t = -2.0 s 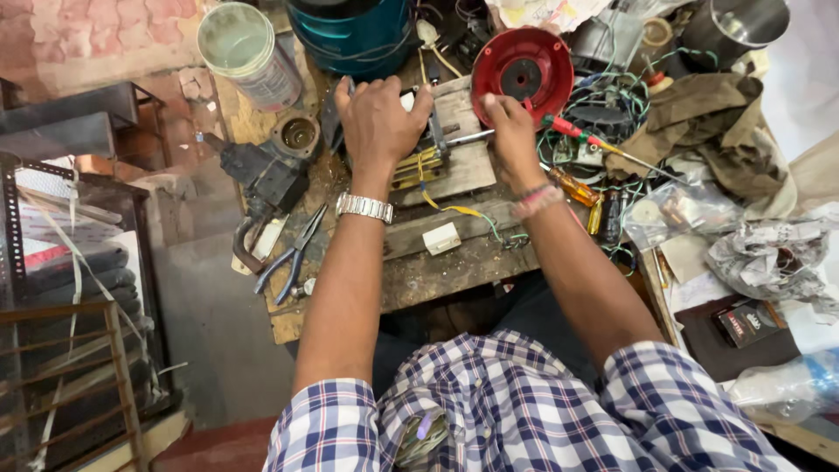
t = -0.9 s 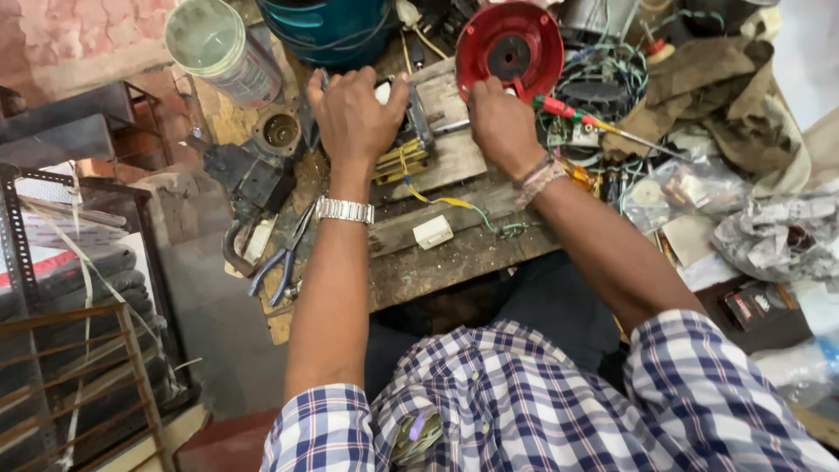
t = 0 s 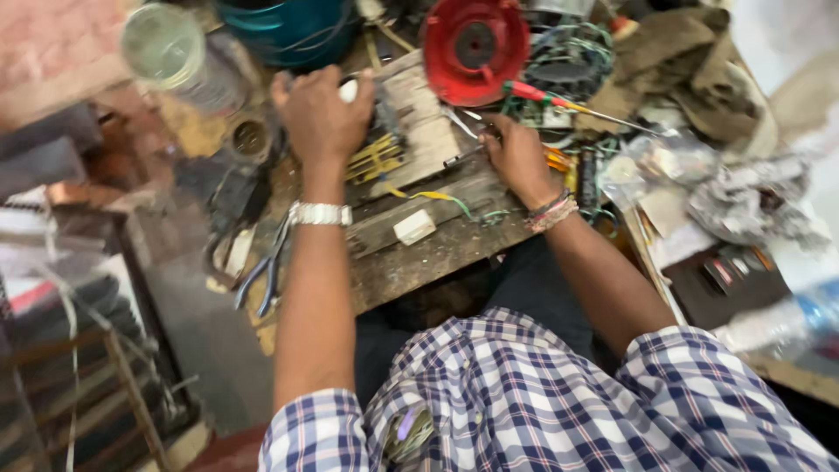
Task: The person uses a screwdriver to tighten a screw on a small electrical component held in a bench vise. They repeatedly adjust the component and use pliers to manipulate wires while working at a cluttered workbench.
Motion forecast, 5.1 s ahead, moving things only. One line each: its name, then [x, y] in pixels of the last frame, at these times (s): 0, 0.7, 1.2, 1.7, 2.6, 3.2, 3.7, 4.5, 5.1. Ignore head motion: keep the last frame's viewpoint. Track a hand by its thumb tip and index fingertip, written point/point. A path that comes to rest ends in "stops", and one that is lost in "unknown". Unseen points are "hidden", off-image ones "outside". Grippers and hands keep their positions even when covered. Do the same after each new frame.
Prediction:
beige oil bottle with red cap: [621, 29] [621, 29] [621, 29] [643, 11] [446, 122] [447, 121] [470, 104] [430, 76] [637, 20]
right hand: [483, 136]/[485, 121] [586, 152]/[591, 139] [609, 59]/[617, 59] [625, 29]/[650, 2] [442, 143]/[448, 103] [441, 140]/[451, 100] [462, 122]/[476, 85] [422, 97]/[438, 54] [624, 39]/[662, 22]

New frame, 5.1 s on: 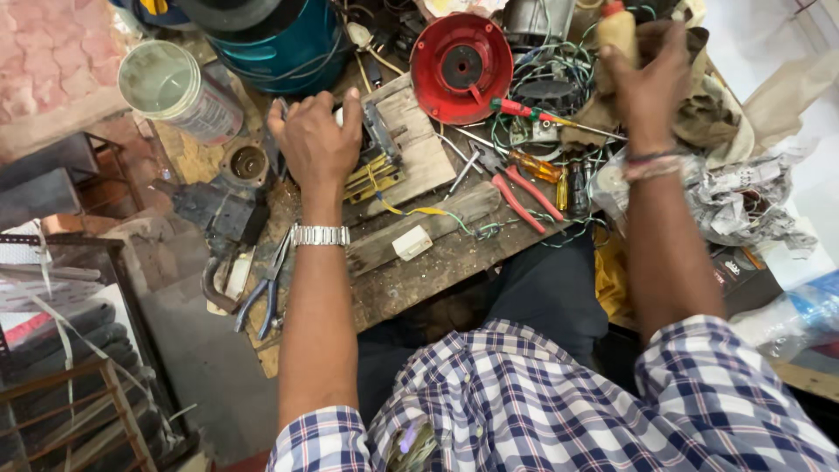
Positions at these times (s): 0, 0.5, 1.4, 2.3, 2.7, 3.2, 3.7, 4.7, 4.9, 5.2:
beige oil bottle with red cap: [616, 35] [611, 81] stops
red-handled pliers: [515, 187] [510, 180] [486, 68] [432, 81] [431, 74] [430, 77] [425, 75] [405, 126] [396, 127] [393, 124]
right hand: [605, 54]/[640, 37] [528, 202]/[537, 189] [511, 119]/[507, 104] [484, 83]/[471, 84] [479, 80]/[462, 81] [472, 79]/[461, 87] [482, 80]/[464, 92] [419, 157]/[409, 150] [413, 163]/[414, 161] [404, 147]/[423, 159]

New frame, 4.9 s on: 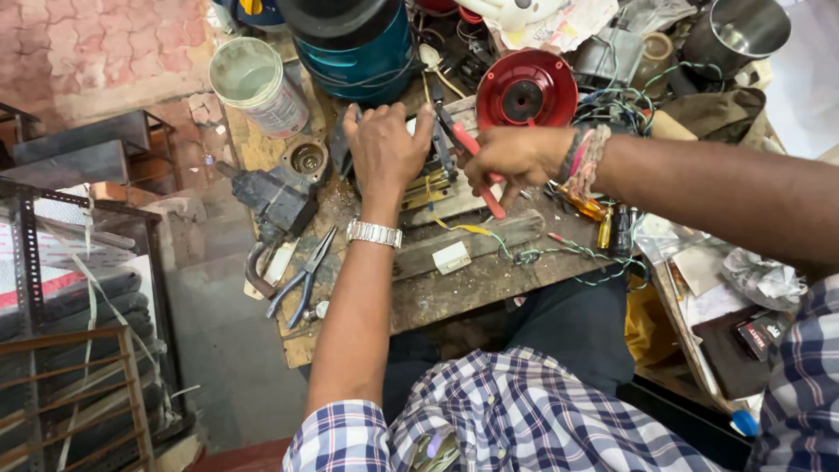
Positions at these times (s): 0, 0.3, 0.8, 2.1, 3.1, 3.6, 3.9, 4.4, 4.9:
red-handled pliers: [469, 146] [471, 143] [472, 145] [470, 147] [497, 217] [499, 218] [495, 219] [500, 219] [533, 192]
right hand: [471, 183]/[472, 181] [468, 166]/[483, 180] [466, 169]/[489, 171] [479, 188]/[473, 185] [504, 270]/[489, 232] [517, 268]/[489, 239] [506, 266]/[483, 229] [517, 263]/[501, 235] [578, 227]/[550, 200]

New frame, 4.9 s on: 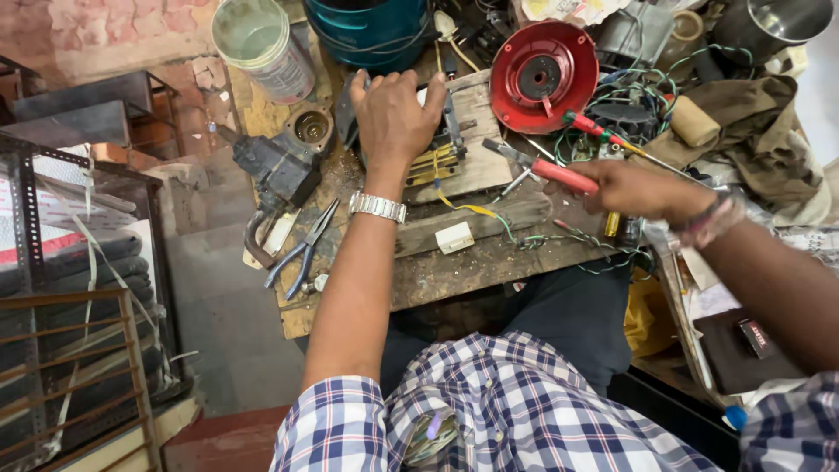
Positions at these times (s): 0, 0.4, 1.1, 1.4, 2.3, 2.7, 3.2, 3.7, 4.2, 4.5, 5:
red-handled pliers: [544, 169] [531, 156] [546, 166] [551, 161] [551, 186] stops
small electric motor with yellow wiring: [434, 139] [430, 136] [434, 137] [428, 136] [425, 143] [430, 142] [429, 146] [422, 140] [416, 142] [427, 135] [416, 137]
left hand: [441, 75]/[414, 93] [436, 77]/[411, 97] [440, 77]/[415, 96] [438, 78]/[412, 94] [436, 85]/[412, 99] [433, 83]/[412, 96] [454, 99]/[416, 97] [438, 100]/[413, 81] [430, 93]/[411, 91] [437, 82]/[412, 80] [431, 79]/[403, 81]
right hand: [589, 207]/[562, 179] [591, 189]/[530, 166] [584, 184]/[586, 157] [580, 187]/[562, 160] [570, 229]/[564, 204] [513, 263]/[508, 232] [506, 246]/[512, 209] [491, 260]/[490, 224] [529, 242]/[533, 218] [672, 171]/[682, 151] [564, 190]/[564, 178]

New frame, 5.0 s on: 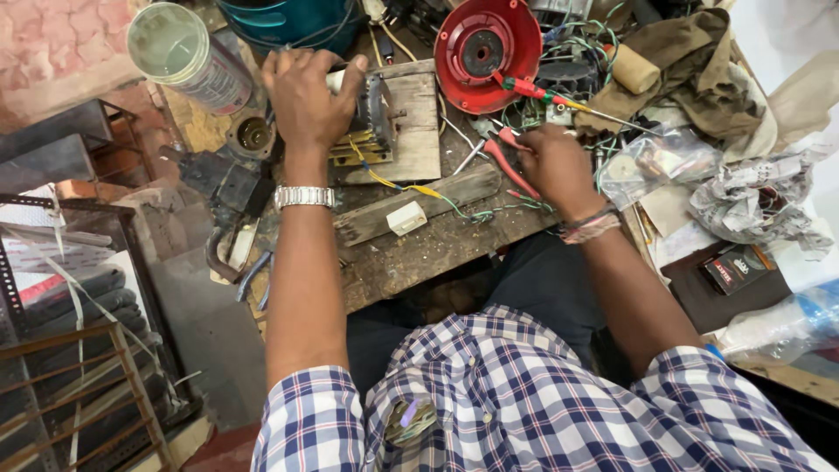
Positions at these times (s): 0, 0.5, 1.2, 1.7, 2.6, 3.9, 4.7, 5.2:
metal T-handle socket wrench: [469, 157] [464, 175] [461, 130] [441, 135] [439, 134] [428, 127] [425, 132] [421, 132]
red-handled pliers: [503, 151] [498, 161] [485, 183] stops
left hand: [363, 60]/[338, 66] [370, 73]/[342, 77] [368, 69]/[341, 77] [364, 69]/[335, 80] stops
right hand: [520, 155]/[518, 143] [469, 146]/[474, 144] [484, 121]/[484, 111] [460, 113]/[471, 103] [455, 105]/[466, 100] [454, 115]/[455, 109] [454, 136]/[448, 123] [452, 141]/[445, 133]

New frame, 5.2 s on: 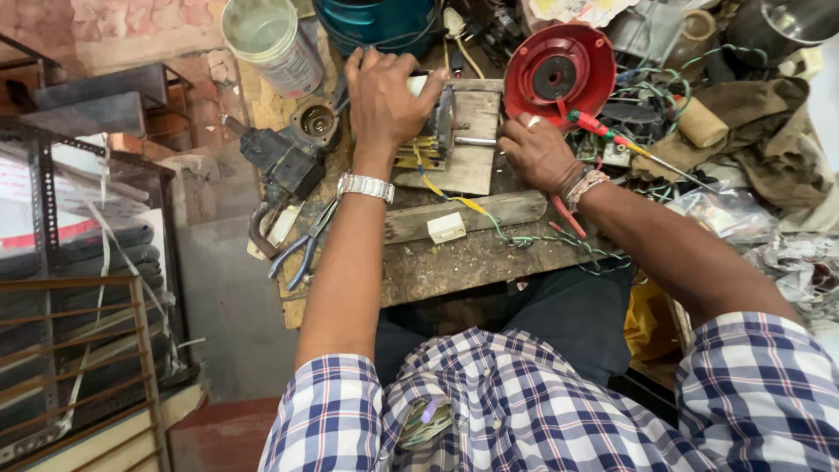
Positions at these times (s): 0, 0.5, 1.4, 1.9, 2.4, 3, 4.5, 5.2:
right hand: [510, 155]/[505, 147] [515, 132]/[510, 136] [508, 127]/[502, 140] [502, 139]/[500, 160] [499, 155]/[503, 160] [495, 147]/[498, 155] [500, 165]/[510, 178] [497, 135]/[500, 137]

